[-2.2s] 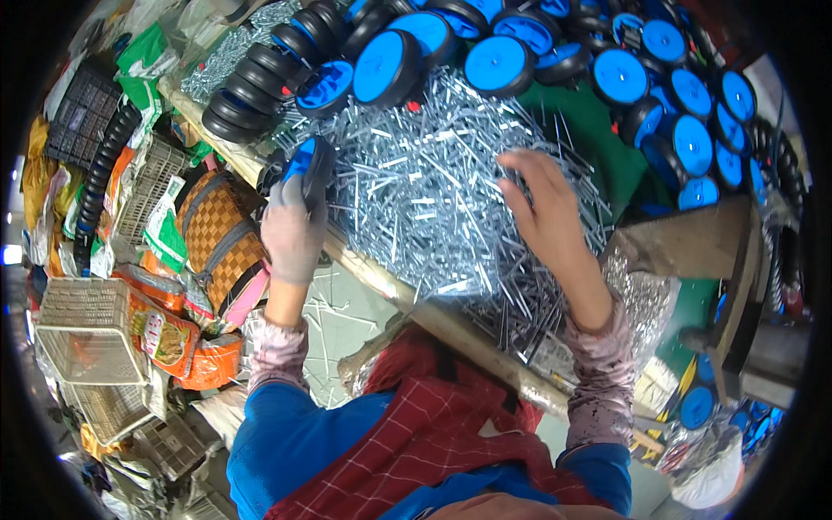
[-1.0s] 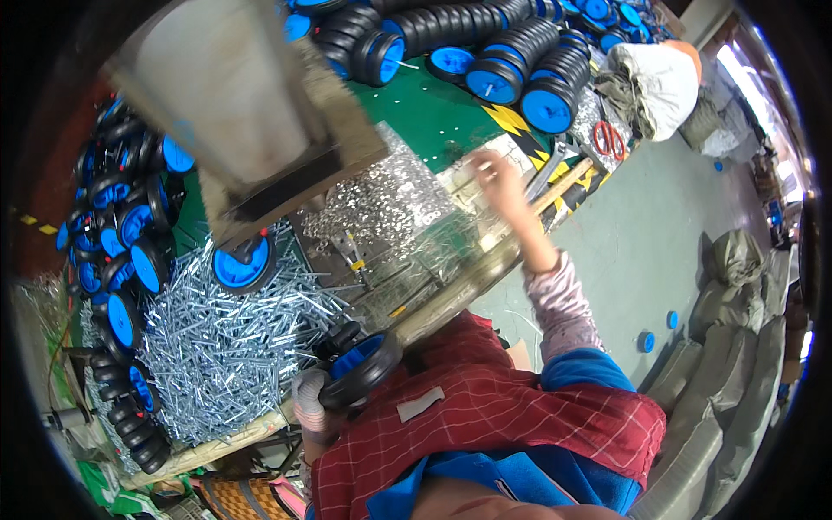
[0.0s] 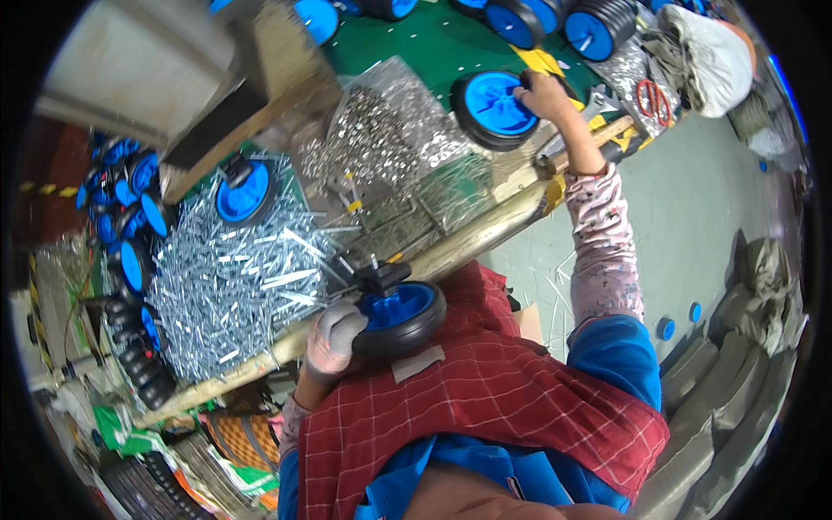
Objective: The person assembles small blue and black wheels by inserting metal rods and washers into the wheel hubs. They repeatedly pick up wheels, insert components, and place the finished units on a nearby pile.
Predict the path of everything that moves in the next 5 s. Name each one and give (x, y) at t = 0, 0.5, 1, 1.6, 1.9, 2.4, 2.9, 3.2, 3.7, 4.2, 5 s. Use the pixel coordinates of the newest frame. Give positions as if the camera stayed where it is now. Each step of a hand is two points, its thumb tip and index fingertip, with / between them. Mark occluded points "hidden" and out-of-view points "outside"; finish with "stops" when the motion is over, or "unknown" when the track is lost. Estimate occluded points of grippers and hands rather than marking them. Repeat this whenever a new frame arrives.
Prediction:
blue and black wheel with caster bracket: (394, 316) (399, 329) (371, 330) (377, 315) (381, 317) (378, 315) (377, 315) (369, 296) (338, 151) (373, 207) hidden
blue and black wheel with caster bracket: (244, 192) (244, 192) (244, 192) (244, 192) (244, 192) (244, 192) (244, 192) (244, 192) (244, 192) (244, 192) (322, 298)
blue and black wheel: (499, 104) (465, 131) (375, 241) (364, 251) (368, 250) (366, 250) (366, 248) (356, 239) (354, 199) hidden hidden
left hand: (367, 338)/(362, 323) (383, 345)/(366, 327) (374, 346)/(370, 315) (370, 328)/(342, 305) (376, 335)/(345, 304) (376, 336)/(342, 302) (372, 332)/(341, 302) (360, 319)/(328, 279) (300, 163)/(300, 152) (305, 223)/(302, 194) (315, 313)/(303, 287)
right hand: (511, 88)/(522, 80) (489, 120)/(493, 97) (403, 235)/(399, 198) (374, 170)/(372, 163) (376, 166)/(381, 160) (362, 180)/(363, 169) (364, 177)/(358, 172) (377, 190)/(369, 176) (374, 152)/(362, 155) (409, 184)/(399, 164) (511, 116)/(518, 114)

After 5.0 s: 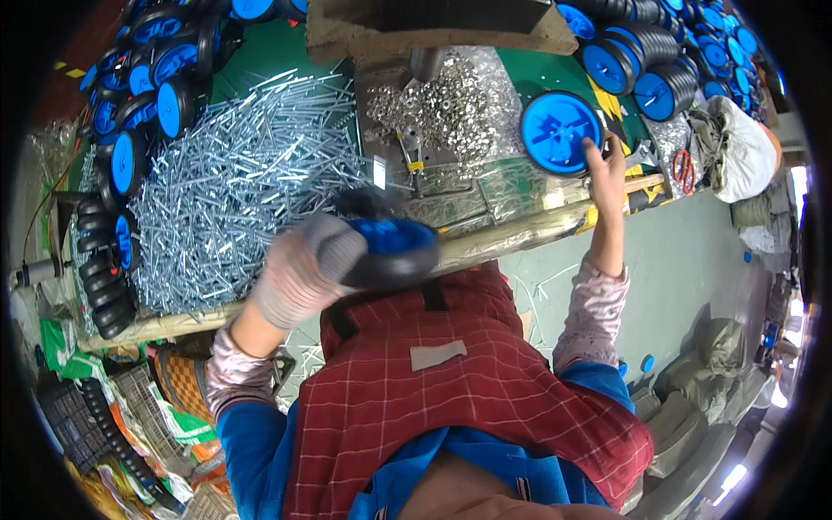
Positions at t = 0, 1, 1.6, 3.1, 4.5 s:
blue and black wheel with caster bracket: (386, 251) (394, 281) (399, 281) hidden hidden
blue and black wheel: (562, 133) (405, 210) (411, 212) hidden hidden
short stack of blue and black wheels: hidden hidden hidden (654, 83) (545, 130)
left hand: (355, 266)/(361, 234) (387, 292)/(366, 257) (387, 300)/(371, 260) (203, 120)/(202, 87) (546, 148)/(540, 139)
right hand: (580, 137)/(582, 137) (466, 153)/(466, 144) (437, 145)/(430, 138) (702, 66)/(685, 49) (606, 131)/(605, 123)

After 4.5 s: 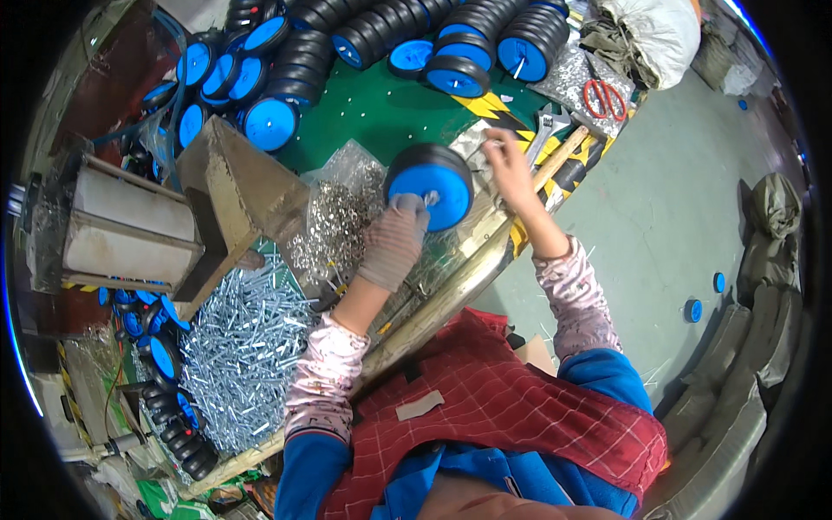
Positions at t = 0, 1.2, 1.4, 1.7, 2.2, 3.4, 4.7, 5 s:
short stack of blue and black wheels: (429, 190) (447, 182) (453, 183) (468, 217) (466, 227) stops
stack of blue and black wheels: (533, 42) (533, 42) (532, 38) (541, 31) (424, 97) (391, 126) (392, 148) (392, 148)
long stack of blue and black wheels: (473, 32) (473, 32) (473, 32) (473, 32) (473, 32) (473, 32) (493, 107) (496, 92)
white plastic strap: hidden hidden hidden hidden hidden (513, 98) (513, 98) (419, 119)
blue and black wheel: hidden hidden hidden hidden (456, 192) (513, 150) stops
adjustable wrench: (538, 140) (520, 134) (510, 110) (510, 110) (510, 110) (510, 110) (510, 110) hidden
left hand: (427, 212)/(419, 207) (424, 206)/(404, 174) (453, 176)/(436, 134) (465, 216)/(451, 172) (433, 193)/(423, 154) (377, 168)/(352, 139) (341, 179)/(336, 144) (473, 178)/(469, 152)
right hand: (485, 144)/(484, 134) (540, 126)/(541, 148) (526, 76)/(517, 62) (552, 22)/(547, 16) (424, 28)/(413, 36) (598, 153)/(598, 137) (551, 48)/(568, 40) (521, 154)/(524, 120)

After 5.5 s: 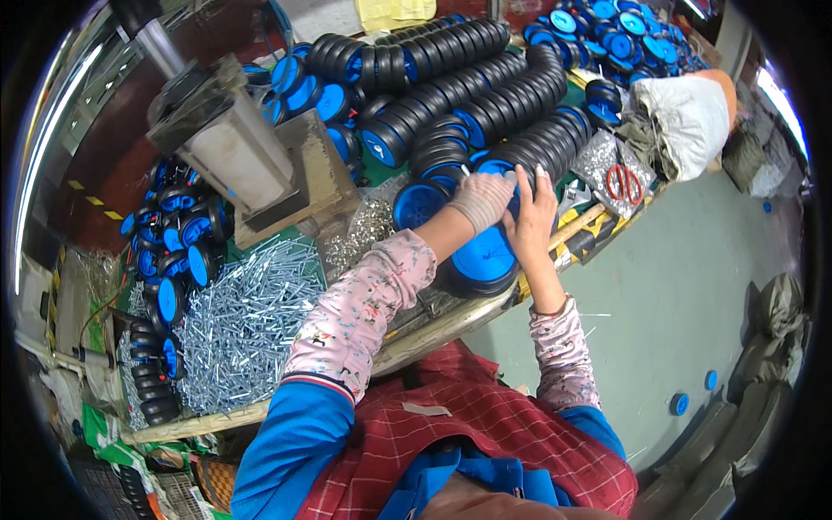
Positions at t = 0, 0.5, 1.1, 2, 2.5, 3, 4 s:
long stack of blue and black wheels: (536, 149) (518, 176) (504, 182) stops
white plastic strap: (465, 172) (382, 325) hidden hidden hidden hidden hidden
blue and black wheel with caster bracket: hidden hidden (194, 265) (194, 265) (194, 265) (194, 265) (241, 276)
left hand: (501, 206)/(503, 183) (298, 416)/(302, 410) (163, 322)/(163, 315) (187, 231)/(192, 215) (169, 220)/(163, 200) (152, 228)/(149, 224) (212, 294)/(197, 276)
right hand: (509, 210)/(519, 168) (504, 201)/(515, 163) (398, 329)/(388, 322) (405, 388)/(392, 374) (404, 374)/(392, 367) (418, 397)/(409, 385) (344, 332)/(324, 320)

